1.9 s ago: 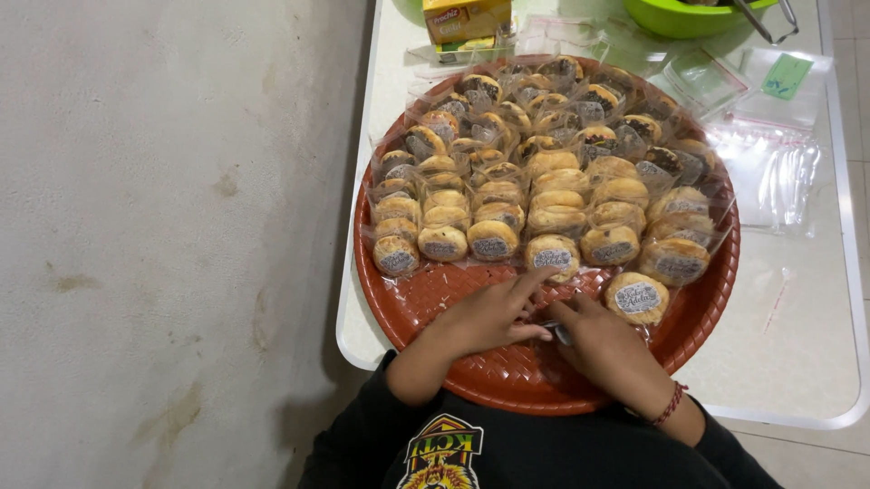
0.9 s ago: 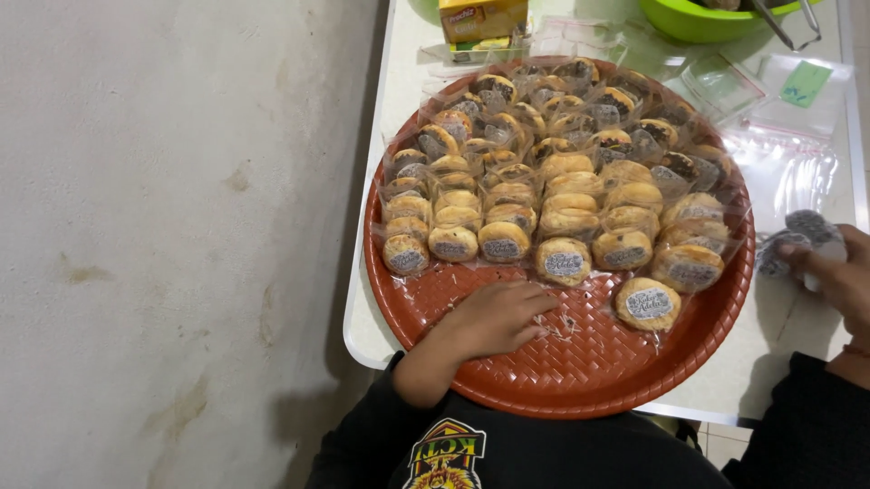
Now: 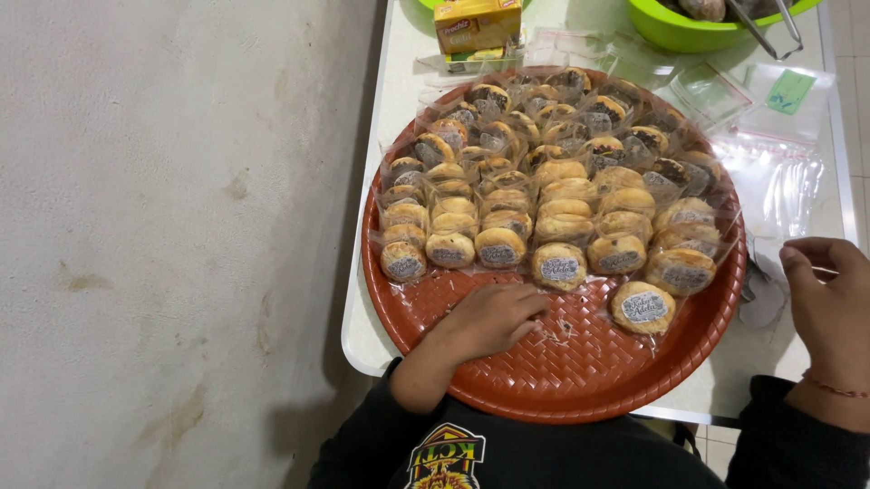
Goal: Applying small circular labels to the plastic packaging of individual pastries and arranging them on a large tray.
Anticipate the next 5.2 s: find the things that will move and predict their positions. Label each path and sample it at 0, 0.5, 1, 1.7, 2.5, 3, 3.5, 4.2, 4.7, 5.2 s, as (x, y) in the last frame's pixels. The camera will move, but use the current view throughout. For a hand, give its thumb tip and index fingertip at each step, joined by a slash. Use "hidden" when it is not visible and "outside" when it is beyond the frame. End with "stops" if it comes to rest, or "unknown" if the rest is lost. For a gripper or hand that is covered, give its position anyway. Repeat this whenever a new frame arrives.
labeled pastry in clear bag: (642, 307) (642, 307) (635, 314) (576, 287) (574, 305) (541, 278) (549, 295) (553, 305) (552, 308) (547, 310)
left hand: (534, 326)/(546, 312) (548, 329)/(536, 319) (543, 321)/(539, 314) (563, 286)/(565, 261) (565, 277)/(572, 272) (528, 246)/(533, 253) (548, 278)/(550, 271) (560, 277)/(567, 272) stops
right hand: (789, 248)/(789, 247) (710, 292)/(728, 298) (657, 314)/(669, 305) (606, 288)/(622, 236) (589, 303)/(593, 295) (604, 297)/(584, 270) (614, 275)/(609, 260) (581, 270)/(571, 270) (576, 272)/(566, 265) (571, 278)/(568, 270)

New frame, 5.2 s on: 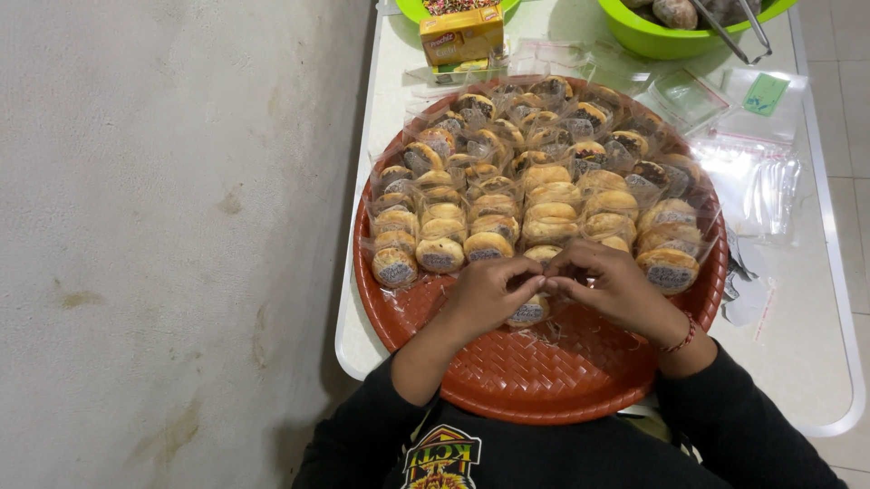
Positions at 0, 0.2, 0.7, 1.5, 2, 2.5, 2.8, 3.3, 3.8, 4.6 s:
labeled pastry in clear bag: (526, 308) (529, 308) (539, 311) (522, 278) (522, 278) (513, 274) (514, 277) (515, 280) (544, 299) (555, 294)
thin clear adhesive backing strip: hidden hidden hidden (584, 234) (586, 234) (571, 314) (568, 309) hidden hidden hidden
left hand: (538, 280)/(544, 275) (539, 281)/(546, 278) (545, 279)/(550, 282) (506, 247)/(512, 245) (507, 246)/(511, 245) (491, 240)/(497, 240) (493, 239)/(499, 241) (497, 244)/(503, 247) (533, 264)/(537, 262) (540, 276)/(536, 268)
right hand: (549, 278)/(547, 270) (553, 274)/(551, 270) (562, 268)/(560, 266) (643, 214)/(646, 218) (647, 215)/(650, 219) (591, 309)/(587, 308) (593, 316)/(582, 308) (612, 314)/(606, 304) (556, 304)/(561, 293) (574, 286)/(567, 276)

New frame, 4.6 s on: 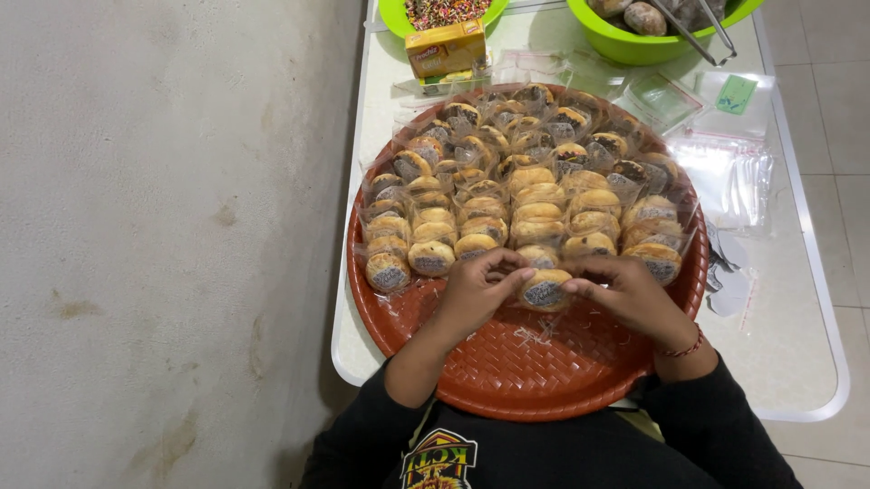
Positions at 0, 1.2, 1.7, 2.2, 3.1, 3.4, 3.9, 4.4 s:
left hand: (529, 272)/(525, 266) (535, 277)/(530, 269) (536, 284)/(530, 270) (538, 278)/(530, 273) (527, 265)/(518, 284) (530, 269)/(518, 282) (525, 276)/(535, 246) (519, 282)/(543, 273)
right hand: (563, 281)/(556, 272) (567, 279)/(554, 271) (565, 276)/(558, 267) (561, 274)/(560, 273) (567, 265)/(579, 292) (572, 269)/(588, 288) stops

